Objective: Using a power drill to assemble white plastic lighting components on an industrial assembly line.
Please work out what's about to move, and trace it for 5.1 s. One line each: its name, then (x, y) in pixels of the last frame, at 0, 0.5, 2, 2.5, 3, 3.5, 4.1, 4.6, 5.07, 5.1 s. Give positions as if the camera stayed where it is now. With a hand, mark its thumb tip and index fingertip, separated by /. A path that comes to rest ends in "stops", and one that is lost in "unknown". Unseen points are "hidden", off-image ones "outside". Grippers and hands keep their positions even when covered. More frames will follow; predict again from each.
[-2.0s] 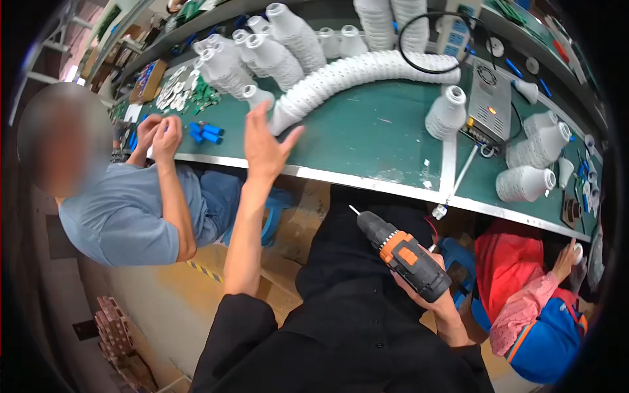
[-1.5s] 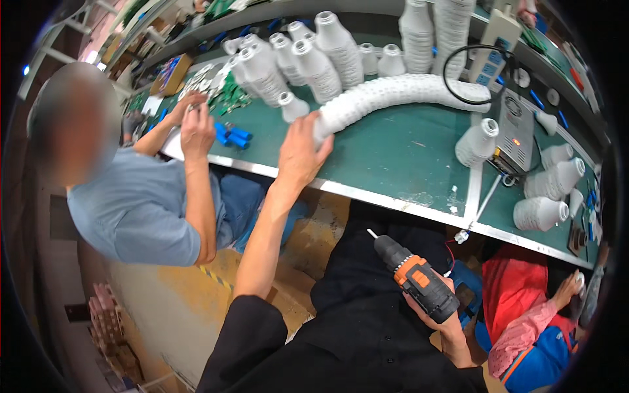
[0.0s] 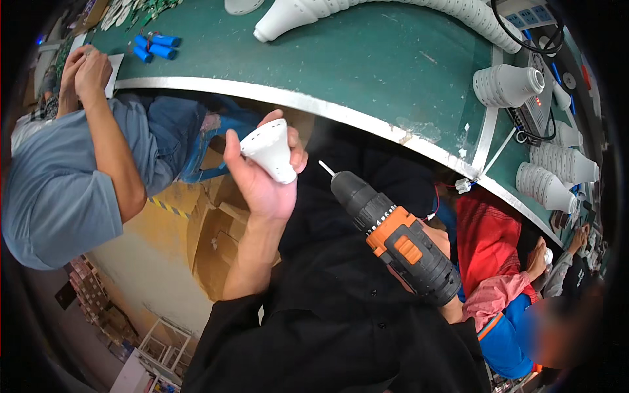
black and orange cordless drill: (398, 241) (382, 259) (364, 240) (356, 239) (375, 243) (385, 255) (382, 253) (418, 248) (401, 249) (401, 248)
white plastic bulb housing: (270, 149) (292, 160) (295, 159) (288, 150) (310, 144) (330, 137) (321, 143) (361, 135) (341, 154) (342, 153)
left hand: (226, 136)/(285, 112) (256, 146)/(301, 124) (269, 150)/(299, 130) (263, 137)/(296, 113) (289, 131)/(317, 99) (308, 123)/(341, 92) (295, 134)/(330, 98) (334, 114)/(375, 98) (320, 138)/(355, 116) (319, 137)/(355, 116)
right hand: (389, 254)/(392, 223) (379, 279)/(378, 245) (367, 268)/(372, 231) (359, 269)/(367, 237) (376, 273)/(380, 249) (385, 287)/(390, 259) (384, 279)/(386, 256) (404, 268)/(412, 250) (381, 273)/(388, 259) (381, 273)/(387, 258)

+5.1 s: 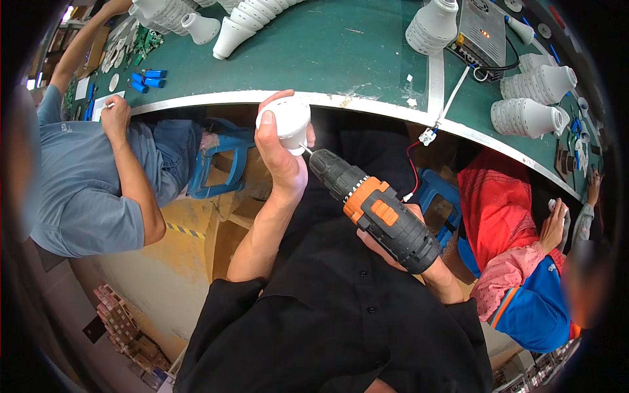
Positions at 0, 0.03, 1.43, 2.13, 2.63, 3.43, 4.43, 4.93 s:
black and orange cordless drill: (376, 209) (377, 209) (375, 202) (370, 206) (363, 203) (357, 204) (351, 202) (358, 205)
white plastic bulb housing: (288, 124) (288, 123) (287, 116) (279, 117) (273, 120) (268, 127) stops
left hand: (262, 112)/(295, 93) (262, 112)/(295, 93) (264, 106)/(294, 87) (254, 109)/(285, 87) (250, 112)/(282, 90) (243, 123)/(274, 97) (242, 130)/(272, 105) (240, 124)/(274, 100)
right hand: (363, 239)/(363, 219) (363, 239)/(363, 219) (365, 233)/(362, 215) (360, 230)/(359, 218) (356, 227)/(355, 215) (353, 230)/(355, 214) (346, 231)/(345, 215) (350, 234)/(350, 217)

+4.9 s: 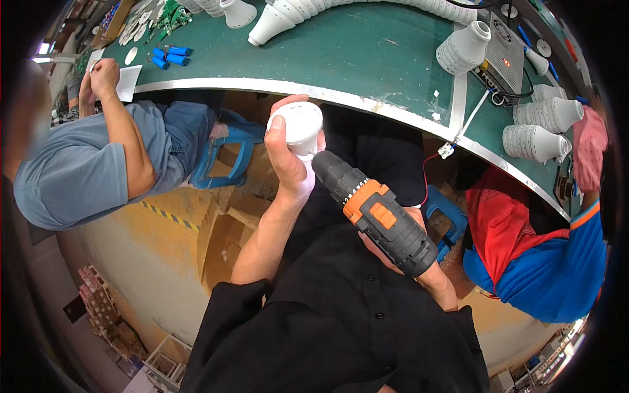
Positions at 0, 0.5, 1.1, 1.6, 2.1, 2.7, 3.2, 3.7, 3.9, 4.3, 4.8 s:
black and orange cordless drill: (376, 211) (378, 213) (386, 220) (402, 210) (387, 215) (386, 217) (403, 214) (379, 217) (376, 212) (364, 192) (378, 205)
white plastic bulb housing: (299, 127) (299, 125) (276, 117) (266, 91) (468, 15) (482, 13) (471, 34) stops
white plastic bulb housing: (265, 28) (265, 28) (265, 28) (265, 28) (265, 28) (265, 28) (265, 28) (262, 28) (268, 25) (239, 45) (232, 63)
left hand: (273, 117)/(307, 99) (271, 114)/(307, 96) (244, 103)/(284, 84) (265, 89)/(282, 72) (427, 16)/outside (444, 26)/(461, 23) (359, 59)/(369, 19) (287, 29)/(259, 9) (286, 32)/(268, 7) (267, 56)/(232, 25) (238, 78)/(235, 33)
right hand: (365, 239)/(368, 222) (366, 240)/(368, 224) (371, 250)/(373, 235) (386, 233)/(393, 220) (383, 239)/(389, 223) (384, 241)/(387, 220) (392, 237)/(397, 225) (381, 244)/(382, 221) (381, 238)/(383, 217) (365, 224)/(374, 210) (376, 241)/(386, 222)

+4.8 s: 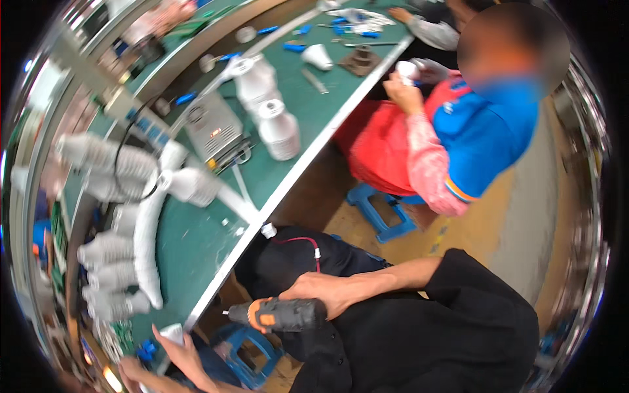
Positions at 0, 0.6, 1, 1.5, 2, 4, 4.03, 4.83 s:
black and orange cordless drill: (275, 314) (296, 287) (304, 296) (302, 299) stops
white plastic bulb housing: (173, 334) (223, 318) (222, 317) (223, 316) (223, 316) stops
left hand: (184, 338)/(153, 326) (202, 330)/(205, 300) (197, 332)/(204, 305) (201, 330)/(206, 304) (205, 330)/(208, 304) (206, 327)/(207, 302) stops
right hand: (304, 323)/(293, 311) (311, 303)/(299, 301) (322, 312)/(301, 310) (322, 314)/(304, 312) (316, 318)/(293, 316) stops

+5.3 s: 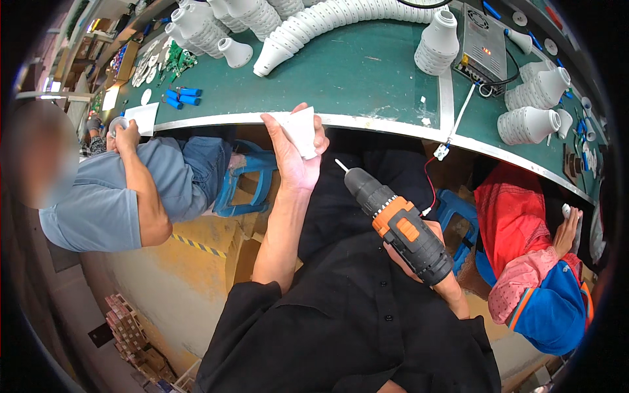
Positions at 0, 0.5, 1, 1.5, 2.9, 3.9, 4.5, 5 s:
black and orange cordless drill: (400, 225) (426, 213) (424, 214) (416, 218) (460, 212) (495, 195) (501, 202) (469, 198)
white plastic bulb housing: (299, 132) (289, 121) (281, 115) (327, 47) (439, 29) stops
left hand: (263, 116)/(308, 108) (282, 130)/(294, 97) (284, 128)/(294, 91) (343, 52)/(330, 18) (257, 196)/(258, 190) (373, 172)/(367, 163) (309, 137)/(299, 129) (352, 155)/(345, 140)
right hand: (389, 251)/(390, 236) (405, 243)/(406, 230) (401, 243)/(406, 227) (403, 241)/(409, 232) (430, 238)/(438, 224) (461, 227)/(463, 205) (472, 234)/(473, 209) (448, 233)/(451, 213)

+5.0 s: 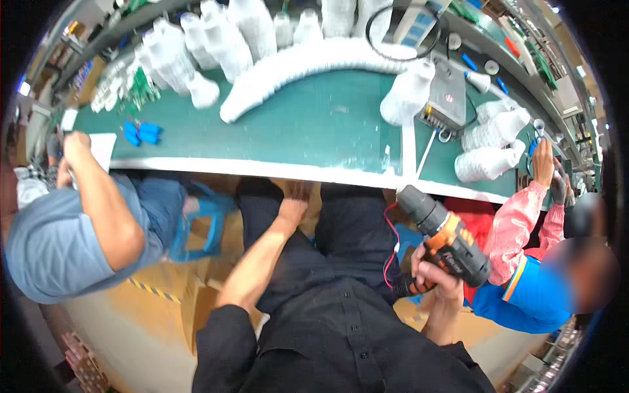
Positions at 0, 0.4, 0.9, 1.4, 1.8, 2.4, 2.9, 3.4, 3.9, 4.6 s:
black and orange cordless drill: (445, 239) (446, 234) (406, 236) (419, 236) (386, 257) (372, 265) stops
white plastic bulb housing: (234, 106) (234, 106) (241, 92) (240, 173) (282, 196) stops
left hand: (319, 193)/(313, 178) (298, 255)/(300, 244) (261, 98)/(241, 71) (254, 165)/(242, 146) (261, 182)/(293, 174) (256, 192)/(286, 178) (262, 190)/(287, 176) (272, 199)/(284, 177) stops
right hand: (427, 270)/(428, 252) (422, 258)/(426, 239) (392, 267)/(389, 253) (399, 263)/(402, 248) (376, 278)/(376, 270) (367, 287)/(369, 276) (363, 285)/(366, 275) (360, 287)/(362, 276) (359, 292)/(358, 274) (362, 286)/(364, 276)

